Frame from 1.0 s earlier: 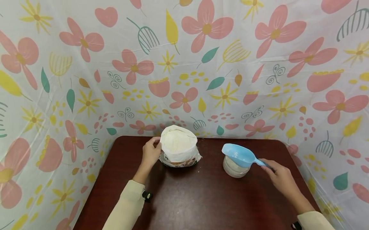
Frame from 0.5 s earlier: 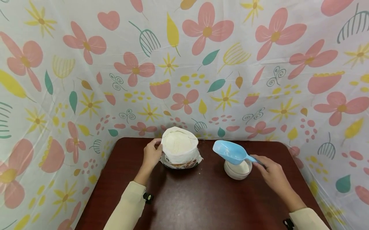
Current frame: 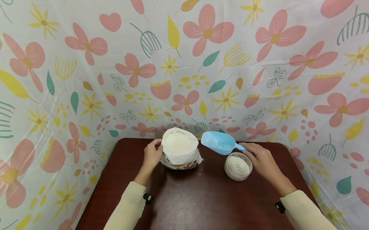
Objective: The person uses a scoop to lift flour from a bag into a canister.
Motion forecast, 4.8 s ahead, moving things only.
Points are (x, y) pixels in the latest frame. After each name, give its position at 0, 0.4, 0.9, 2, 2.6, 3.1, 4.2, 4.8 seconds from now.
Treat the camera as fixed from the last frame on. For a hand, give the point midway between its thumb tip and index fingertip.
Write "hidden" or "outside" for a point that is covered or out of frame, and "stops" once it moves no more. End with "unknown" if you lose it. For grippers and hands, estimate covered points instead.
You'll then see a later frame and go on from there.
light blue plastic scoop: (221, 143) (212, 137) (202, 134) (193, 136) (189, 139) (187, 140) (183, 141) (181, 142)
right hand: (247, 148) (239, 139) (226, 131) (206, 125) (202, 127) (202, 130) (199, 136) (198, 138)

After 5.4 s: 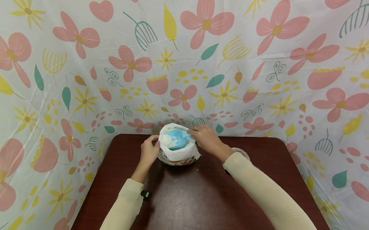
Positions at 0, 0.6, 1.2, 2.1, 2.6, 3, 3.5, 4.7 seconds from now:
light blue plastic scoop: (178, 138) (179, 137) (182, 135) (192, 133) (204, 135) (220, 138) (236, 142) (249, 154)
right hand: (195, 134) (198, 134) (203, 131) (216, 134) (229, 137) (247, 142) (264, 146) (272, 153)

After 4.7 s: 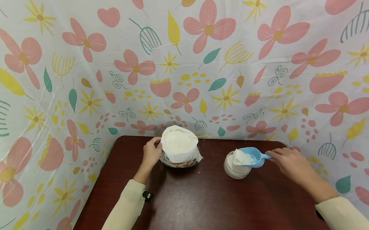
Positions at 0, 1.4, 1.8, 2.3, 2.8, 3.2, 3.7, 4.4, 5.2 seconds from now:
right hand: (274, 156) (272, 151) (268, 150) (269, 148) (267, 147) (265, 147) (271, 146) (274, 152) (274, 167)

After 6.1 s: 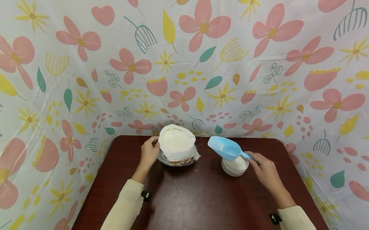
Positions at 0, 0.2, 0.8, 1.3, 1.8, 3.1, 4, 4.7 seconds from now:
light blue plastic scoop: (227, 148) (222, 146) (208, 138) (200, 135) (196, 134) (193, 134) (186, 136) (181, 136)
right hand: (252, 156) (248, 152) (234, 142) (224, 136) (217, 129) (210, 125) (204, 127) (198, 128)

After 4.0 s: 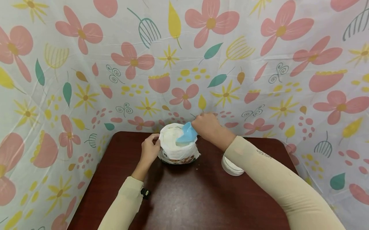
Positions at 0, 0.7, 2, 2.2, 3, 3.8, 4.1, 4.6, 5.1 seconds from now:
light blue plastic scoop: (188, 134) (183, 134) (183, 135) (183, 135) (188, 132) (197, 131) (204, 130) (223, 134) (239, 143)
right hand: (206, 125) (200, 127) (200, 129) (201, 130) (212, 135) (223, 135) (231, 134) (252, 141) (268, 151)

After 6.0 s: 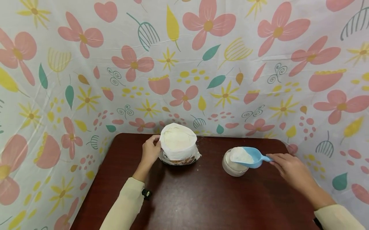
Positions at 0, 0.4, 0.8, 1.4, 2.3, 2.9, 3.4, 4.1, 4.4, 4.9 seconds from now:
light blue plastic scoop: (248, 157) (248, 157) (247, 157) (251, 158) (254, 153) (256, 153) (256, 152) (247, 149) stops
right hand: (274, 158) (270, 157) (266, 155) (269, 153) (272, 146) (274, 145) (274, 144) (267, 144) (269, 148) (275, 159)

